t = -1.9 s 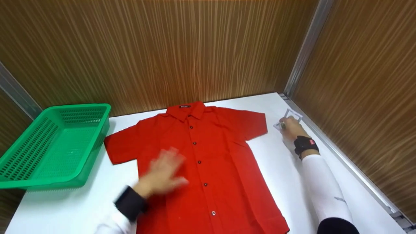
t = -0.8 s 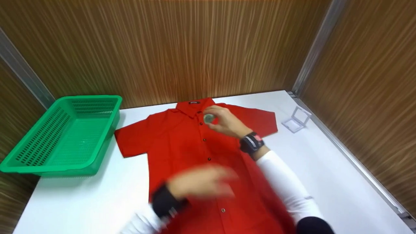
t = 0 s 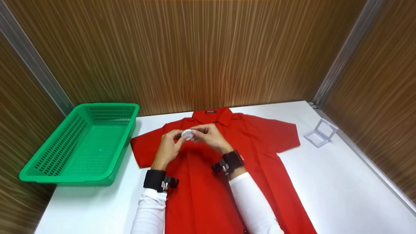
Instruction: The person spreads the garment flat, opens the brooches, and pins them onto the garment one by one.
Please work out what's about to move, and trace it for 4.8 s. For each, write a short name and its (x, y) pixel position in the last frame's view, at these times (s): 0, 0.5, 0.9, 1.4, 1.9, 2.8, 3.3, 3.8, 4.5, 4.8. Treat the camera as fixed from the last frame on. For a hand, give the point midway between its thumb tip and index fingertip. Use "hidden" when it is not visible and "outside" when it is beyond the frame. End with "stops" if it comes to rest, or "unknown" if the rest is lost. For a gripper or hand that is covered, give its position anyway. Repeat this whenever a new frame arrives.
round green and white brooch: (188, 135) (188, 137) (187, 140) (188, 137) (189, 137) (188, 143) (187, 144) (187, 143) (189, 146) (190, 145)
left hand: (191, 134) (192, 137) (191, 138) (193, 136) (194, 137) (193, 142) (192, 142) (192, 142) stops
right hand: (193, 131) (194, 136) (194, 138) (195, 136) (194, 134) (196, 143) (201, 149) stops

